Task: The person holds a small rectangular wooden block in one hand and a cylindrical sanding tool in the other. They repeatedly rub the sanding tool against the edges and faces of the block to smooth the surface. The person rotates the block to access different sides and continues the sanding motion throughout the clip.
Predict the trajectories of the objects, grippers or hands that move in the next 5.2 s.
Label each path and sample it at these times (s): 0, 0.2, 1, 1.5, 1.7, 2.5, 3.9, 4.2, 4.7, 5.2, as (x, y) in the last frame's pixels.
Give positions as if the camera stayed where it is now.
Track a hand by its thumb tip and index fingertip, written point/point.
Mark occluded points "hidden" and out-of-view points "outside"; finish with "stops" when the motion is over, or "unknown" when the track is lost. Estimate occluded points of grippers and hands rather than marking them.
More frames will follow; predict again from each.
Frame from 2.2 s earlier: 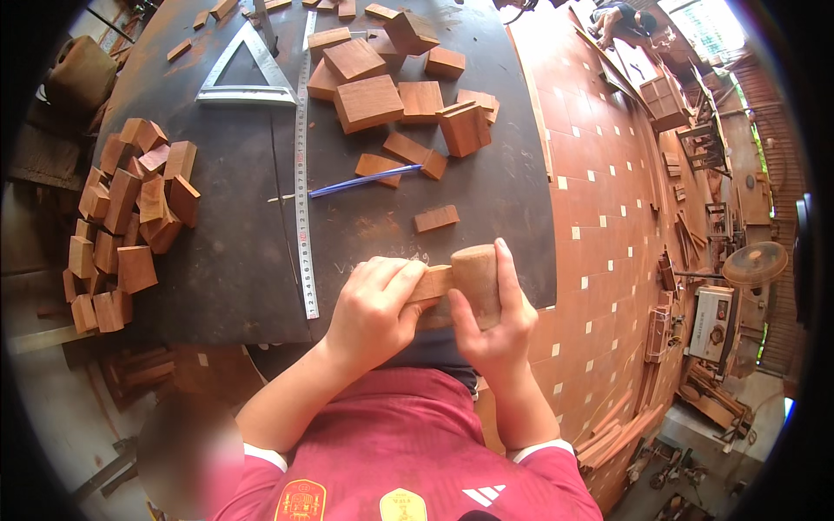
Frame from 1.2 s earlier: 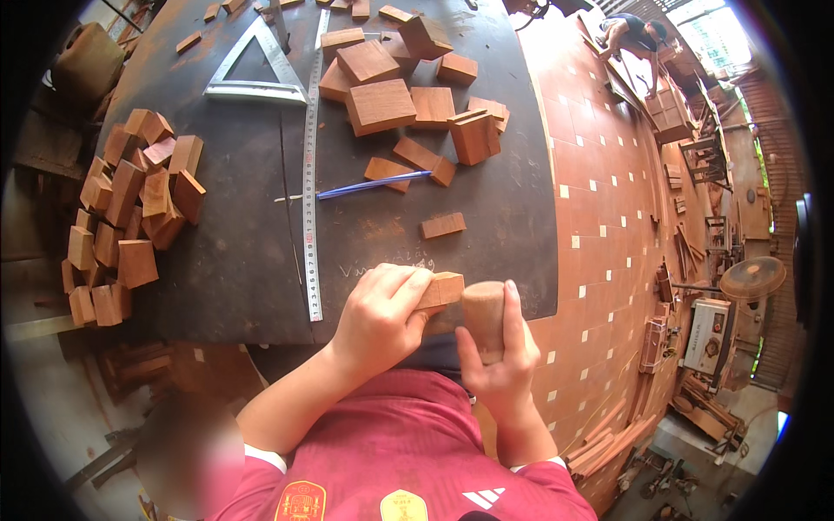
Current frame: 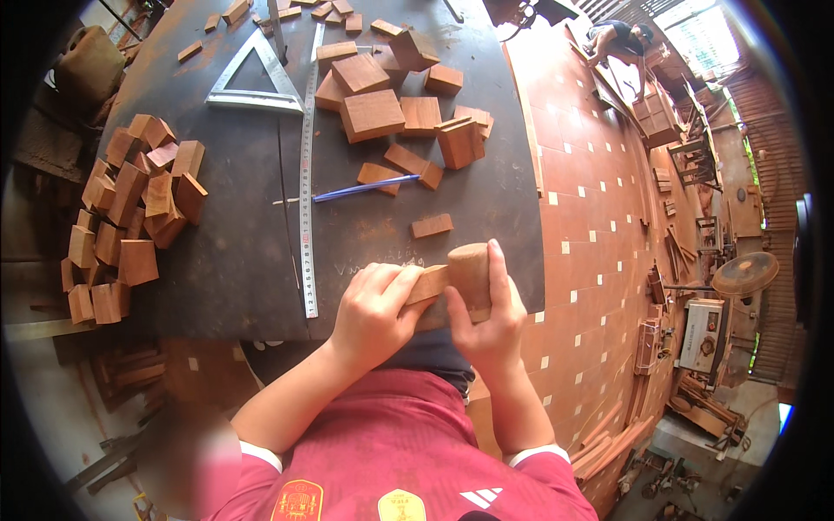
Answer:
cylindrical sanding tool: (470, 277) (432, 315) (434, 316) (458, 301) (467, 299) (441, 313) (468, 303) (458, 309) (454, 313) (432, 335)
right hand: (448, 288)/(492, 238) (415, 329)/(446, 282) (415, 330)/(450, 291) (431, 318)/(473, 277) (434, 323)/(467, 283) (427, 325)/(459, 286) (445, 320)/(490, 277) (435, 326)/(478, 286) (437, 326)/(475, 291) (421, 347)/(452, 311)

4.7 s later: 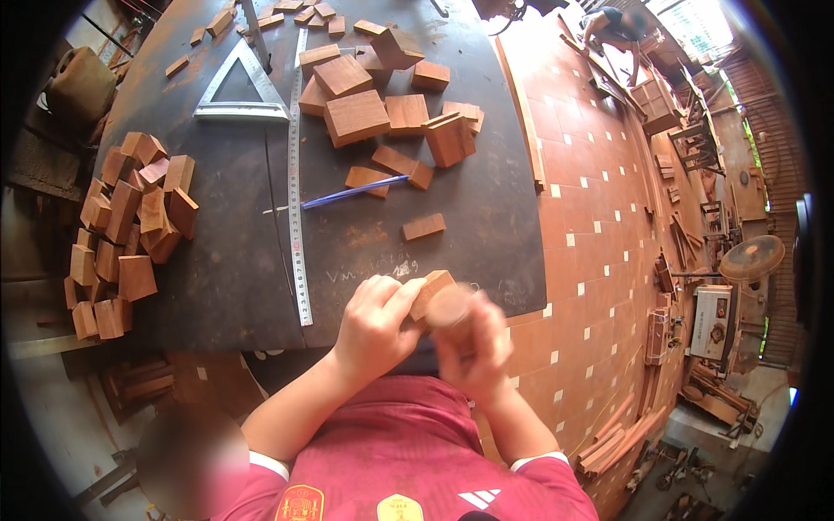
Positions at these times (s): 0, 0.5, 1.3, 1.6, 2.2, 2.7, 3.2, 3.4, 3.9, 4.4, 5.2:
cylindrical sanding tool: (451, 317) (429, 340) (508, 305) (495, 307) (432, 318) (441, 319) (457, 300) (437, 324) (431, 330) (433, 332) (502, 290)
light brown wooden block: (430, 290) (436, 292) (431, 300) (411, 273) (412, 289) (414, 293) (411, 293) (416, 291) (418, 290) (419, 289) (406, 297)
left hand: (421, 313)/(424, 281) (421, 313)/(425, 282) (419, 323)/(412, 290) (408, 310)/(401, 279) (401, 323)/(416, 258) (409, 325)/(417, 266) (408, 319)/(419, 260) (407, 318)/(418, 261) (407, 316)/(419, 261) (406, 315)/(421, 261) (410, 332)/(397, 260)
right hand: (435, 330)/(470, 294) (419, 352)/(447, 315) (481, 318)/(528, 277) (470, 321)/(517, 277) (423, 340)/(446, 289) (430, 342)/(455, 293) (446, 320)/(467, 273) (435, 340)/(449, 293) (426, 353)/(439, 304) (426, 349)/(439, 303) (477, 303)/(523, 259)

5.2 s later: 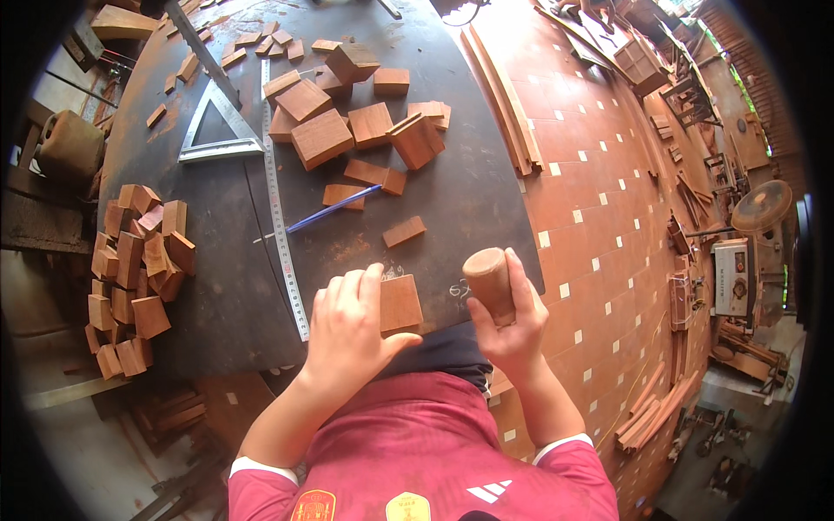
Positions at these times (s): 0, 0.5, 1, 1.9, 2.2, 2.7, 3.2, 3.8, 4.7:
cylindrical sanding tool: (490, 283) (441, 313) (439, 335) (447, 309) (441, 316) (439, 336) (439, 322) (439, 344) (398, 317)
light brown wooden block: (397, 302) (398, 312) (405, 316) (404, 314) (403, 314) (402, 315) (401, 314) (400, 311) (366, 290)
left hand: (408, 336)/(382, 268) (401, 339)/(402, 280) (404, 343)/(404, 288) (401, 341)/(404, 288) (400, 339)/(403, 288) (400, 342)/(398, 288) (401, 340)/(397, 287) (398, 336)/(395, 283) (379, 312)/(360, 261)
right hand: (468, 299)/(505, 248) (431, 336)/(446, 280) (436, 357)/(441, 306) (436, 346)/(445, 296) (434, 338)/(449, 289) (426, 357)/(446, 306) (414, 347)/(464, 293) (417, 366)/(463, 310) (389, 341)/(411, 273)

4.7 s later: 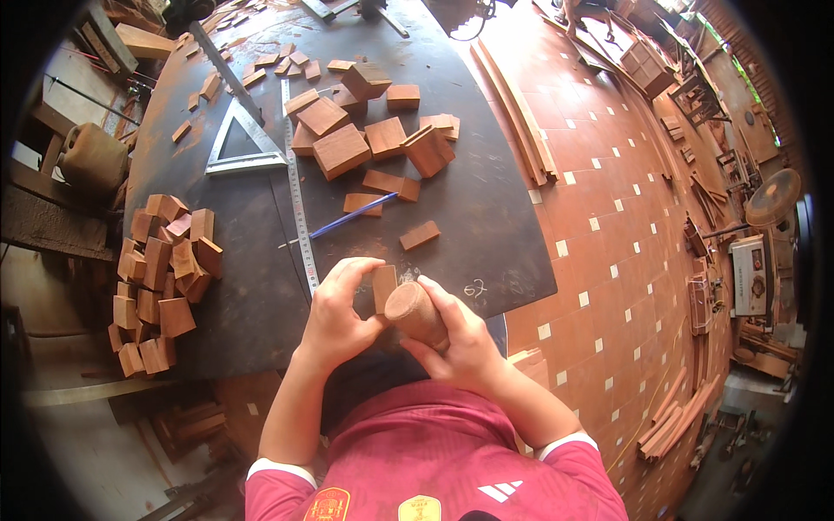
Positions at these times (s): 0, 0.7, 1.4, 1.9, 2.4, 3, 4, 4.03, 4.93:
cylindrical sanding tool: (414, 314) (460, 233) (499, 268) (484, 275) (485, 275) (492, 282) (477, 282) (478, 282) (487, 270)
light brown wooden block: (384, 289) (379, 284) (308, 240) (296, 179) (354, 106) stops
reddish brown wooden block: (143, 225) (143, 225) (143, 225) (143, 225) (143, 225) (143, 225) (143, 232) (147, 228) (401, 271)
left hand: (397, 312)/(379, 263) (390, 309)/(376, 248) (283, 249)/(302, 213) (325, 203)/(289, 162) (319, 136)/(280, 97) (201, 283)/(173, 259) (171, 223)/(148, 215) (167, 226)/(146, 217) (427, 296)/(376, 246)
right hand: (406, 338)/(426, 271) (438, 258)/(474, 203) (471, 287)/(520, 243) (456, 293)/(506, 253) (454, 294)/(507, 253) (465, 305)/(511, 261) (450, 299)/(499, 261) (449, 299)/(499, 260) (461, 290)/(503, 246)

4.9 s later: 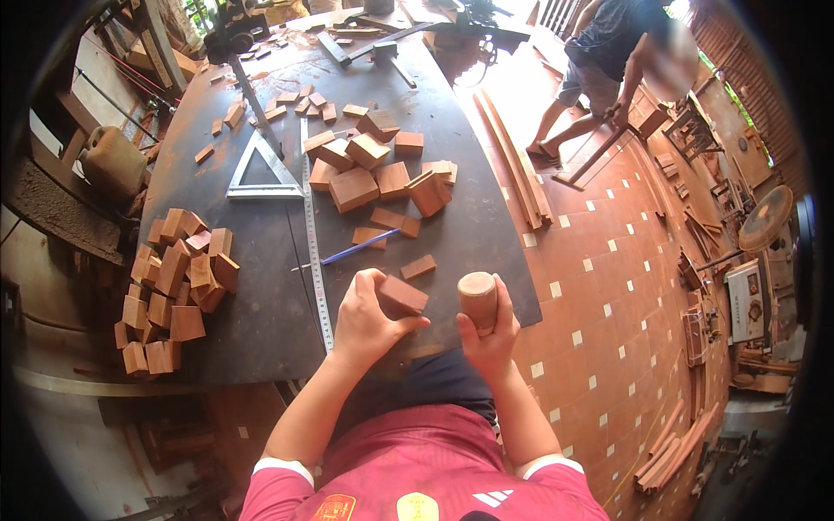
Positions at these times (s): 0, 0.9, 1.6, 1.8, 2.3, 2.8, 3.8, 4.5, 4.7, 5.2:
cylindrical sanding tool: (478, 300) (429, 336) (422, 333) (430, 321) (435, 320) (464, 317) (424, 288) (435, 321) (429, 306) (426, 289)
reddish brown wooden block: (401, 297) (399, 310) (406, 309) (410, 308) (413, 312) (393, 291) (376, 293) (381, 298) (375, 293) (380, 299)
left hand: (424, 322)/(380, 275) (406, 342)/(404, 295) (405, 343)/(402, 301) (403, 345)/(401, 299) (403, 354)/(410, 287) (408, 325)/(379, 270) (404, 320)/(399, 298) (407, 320)/(399, 300) (407, 313)/(394, 295) (407, 311)/(397, 297)
right hand: (454, 317)/(493, 278) (429, 351)/(442, 303) (420, 356)/(432, 304) (421, 351)/(436, 298) (425, 342)/(443, 293) (450, 338)/(476, 287) (418, 313)/(428, 253) (430, 338)/(430, 283) (420, 325)/(427, 266) (415, 307)/(422, 251)

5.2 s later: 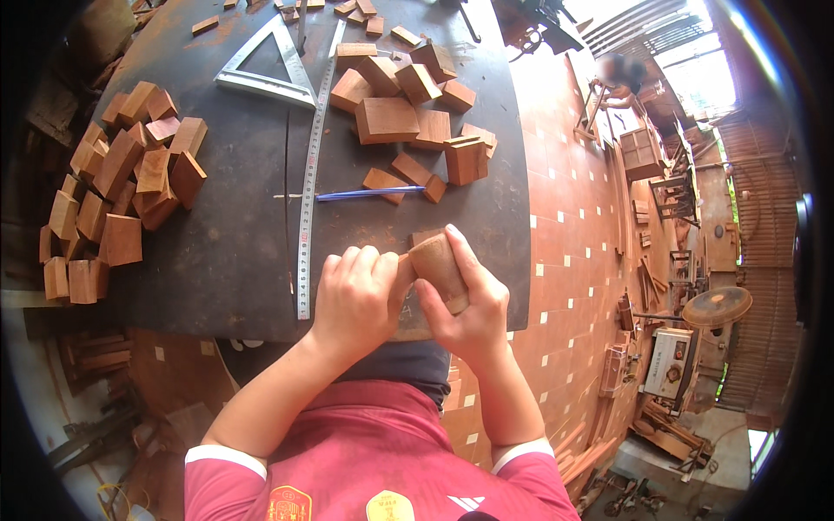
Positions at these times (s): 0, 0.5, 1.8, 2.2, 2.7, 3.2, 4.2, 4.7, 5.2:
cylindrical sanding tool: (439, 270) (439, 268) (418, 308) (428, 306) (437, 266) (428, 290) (444, 271) (428, 261) (416, 293)
reddish brown wooden block: (401, 276) (400, 276) (381, 291) (395, 274) (395, 276) (395, 276) (387, 261) (382, 272) (385, 276)
left hand: (399, 283)/(394, 264) (396, 285)/(397, 262) (377, 325)/(392, 253) (391, 301)/(406, 244) (399, 305)/(409, 244) (399, 305)/(406, 244) (383, 295)/(389, 230) (369, 302)/(400, 249) (373, 302)/(402, 250)
right hand: (417, 284)/(450, 225) (420, 287)/(451, 230) (398, 328)/(442, 277) (414, 327)/(444, 272) (428, 303)/(445, 244) (425, 314)/(433, 253) (438, 299)/(446, 241) (430, 293)/(420, 247) (420, 311)/(412, 266)

